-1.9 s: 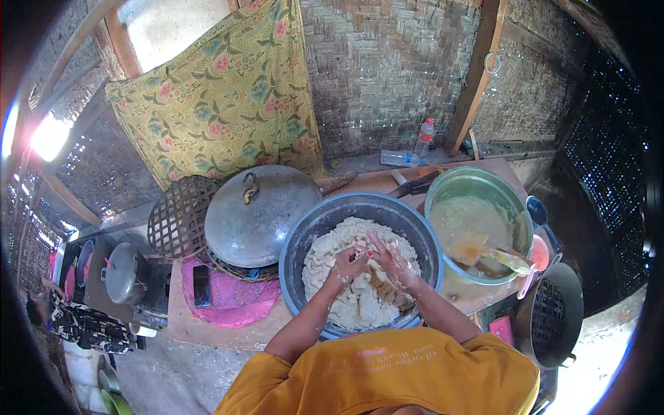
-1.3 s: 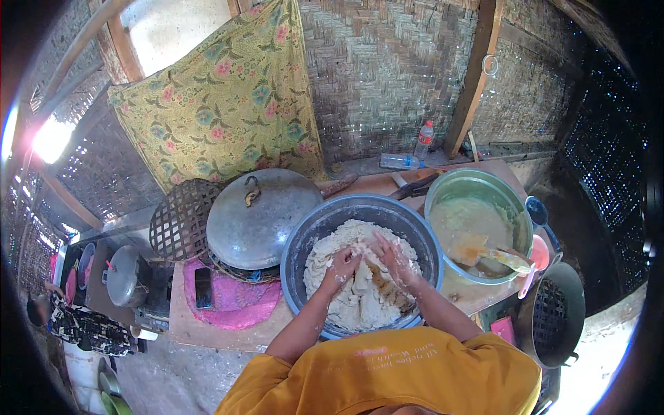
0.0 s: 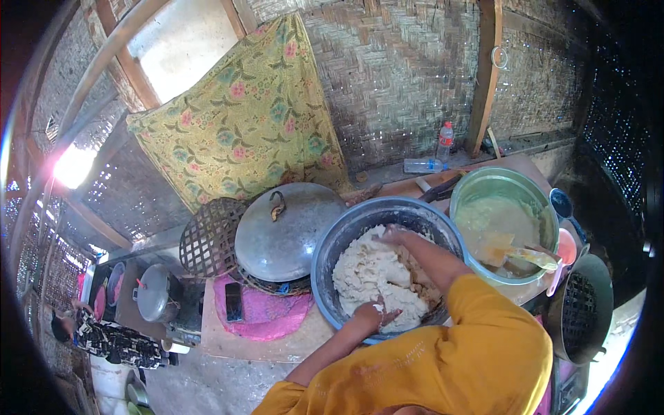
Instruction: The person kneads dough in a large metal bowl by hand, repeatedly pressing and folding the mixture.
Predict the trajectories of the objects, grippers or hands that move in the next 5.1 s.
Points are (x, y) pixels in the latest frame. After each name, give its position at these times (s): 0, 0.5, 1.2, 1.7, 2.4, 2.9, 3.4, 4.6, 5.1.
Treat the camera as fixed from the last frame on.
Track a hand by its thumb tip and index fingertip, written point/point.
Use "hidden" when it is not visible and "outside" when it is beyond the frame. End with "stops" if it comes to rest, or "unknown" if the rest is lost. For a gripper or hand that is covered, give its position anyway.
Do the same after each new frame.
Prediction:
large lump of pale dough: (381, 278) (389, 284) (394, 290) (390, 282) (389, 283) (394, 285) (387, 283) (393, 289) (388, 279)
left hand: (398, 313)/(381, 301) (399, 247)/(391, 240) (391, 247)/(387, 239) (381, 329)/(375, 287) (384, 263)/(380, 253) (368, 239)/(364, 242) (374, 229)/(382, 237) (392, 244)/(387, 238) (383, 320)/(378, 298)
right hand: (373, 247)/(382, 233) (406, 281)/(398, 277) (405, 254)/(407, 248) (391, 322)/(395, 283) (387, 271)/(390, 261) (405, 229)/(406, 235) (393, 229)/(385, 234) (404, 242)/(408, 238) (397, 316)/(387, 292)

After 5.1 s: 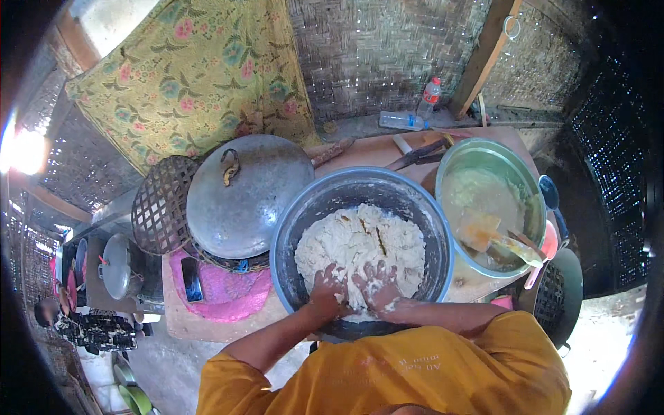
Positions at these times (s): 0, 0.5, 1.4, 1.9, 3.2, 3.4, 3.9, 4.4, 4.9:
large lump of pale dough: (359, 255) (361, 257) (363, 263) (363, 264) (361, 263) (362, 264) (362, 267) stops
left hand: (353, 302)/(347, 276) (355, 252)/(352, 244) (356, 199)/(348, 201) (357, 279)/(343, 254) (328, 224)/(315, 219) (327, 211)/(328, 215) (354, 249)/(354, 244) (369, 290)/(353, 241) (354, 240)/(341, 223)
right hand: (368, 297)/(357, 271) (360, 241)/(357, 231) (373, 235)/(368, 217) (382, 285)/(376, 263) (343, 208)/(344, 193) (335, 206)/(337, 196) (364, 246)/(365, 242) (395, 286)/(382, 251) (357, 235)/(356, 221)

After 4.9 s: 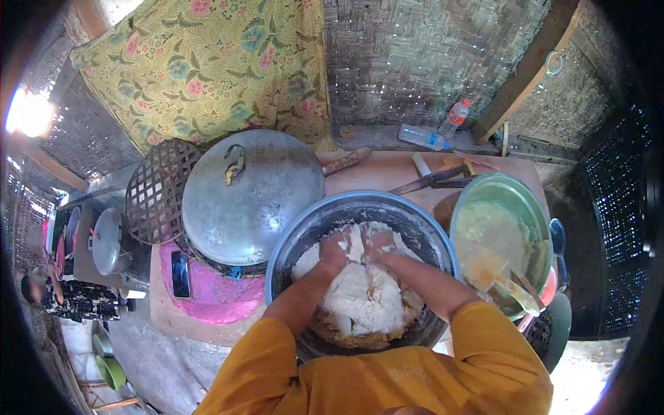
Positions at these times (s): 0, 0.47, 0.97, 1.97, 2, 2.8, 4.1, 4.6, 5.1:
left hand: (354, 256)/(344, 234) (357, 289)/(356, 270) (355, 289)/(352, 246) (353, 330)/(350, 300) (351, 323)/(348, 296) (337, 289)/(341, 256) (377, 215)/(370, 208) (339, 230)/(332, 219) (353, 253)/(357, 263)
right hand: (358, 251)/(360, 236) (379, 295)/(379, 262) (373, 273)/(370, 259) (380, 324)/(380, 315) (378, 319)/(378, 310) (376, 284)/(379, 260) (366, 316)/(359, 300) (371, 211)/(362, 215) (359, 258)/(353, 258)

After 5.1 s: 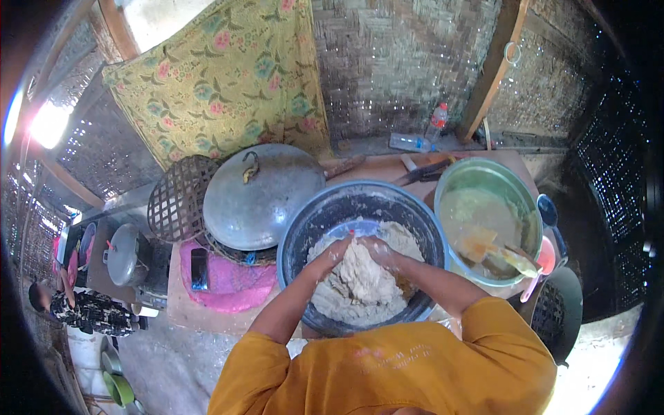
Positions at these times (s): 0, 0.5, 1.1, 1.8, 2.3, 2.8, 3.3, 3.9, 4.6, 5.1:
left hand: (352, 238)/(358, 250) (373, 300)/(372, 247) (349, 228)/(346, 224) (360, 299)/(355, 283) (358, 250)/(352, 244) (346, 229)/(330, 220) (336, 217)/(347, 229) (375, 286)/(371, 282) (362, 268)/(357, 245) (354, 217)/(352, 221)
right hand: (358, 243)/(354, 246) (383, 285)/(385, 267) (364, 229)/(369, 225) (370, 296)/(370, 288) (359, 250)/(361, 245) (367, 215)/(361, 206) (358, 219)/(353, 223) (382, 292)/(381, 277) (375, 260)/(372, 251) (384, 218)/(381, 226)

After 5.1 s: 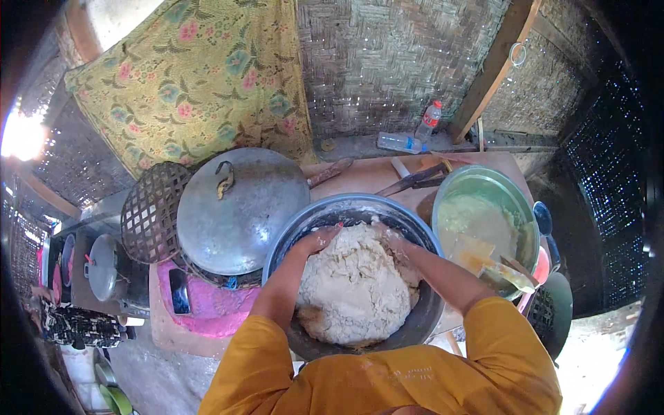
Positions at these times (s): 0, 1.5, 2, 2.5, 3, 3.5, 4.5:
large lump of pale dough: (356, 285) (356, 279) (383, 287) (361, 281) (351, 282) (357, 288) (351, 283)
left hand: (343, 228)/(339, 229) (345, 272)/(341, 268) (367, 265)/(361, 254) (324, 253)/(307, 245) (328, 223)/(333, 231) (368, 329)/(360, 307) (367, 299)/(363, 281)
right hand: (374, 226)/(370, 233) (356, 273)/(355, 260) (347, 272)/(346, 254) (359, 242)/(359, 232) (335, 219)/(326, 233) (386, 325)/(375, 304) (375, 292)/(375, 275)

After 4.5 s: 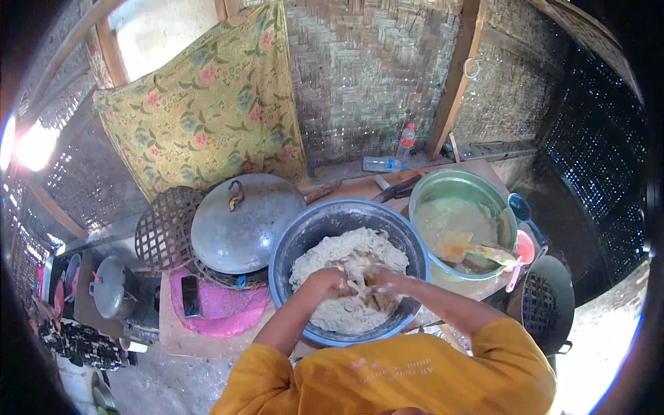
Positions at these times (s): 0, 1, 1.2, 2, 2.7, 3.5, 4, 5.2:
left hand: (365, 290)/(361, 278) (343, 224)/(341, 228) (347, 235)/(351, 242) (347, 277)/(346, 274) (326, 239)/(318, 242) (354, 283)/(351, 280) (359, 308)/(357, 299) (335, 230)/(332, 239)
right hand: (372, 287)/(371, 274) (360, 226)/(362, 229) (363, 244)/(366, 242) (360, 286)/(357, 274) (354, 224)/(353, 229) (362, 282)/(359, 277) (372, 304)/(361, 293) (363, 220)/(356, 232)

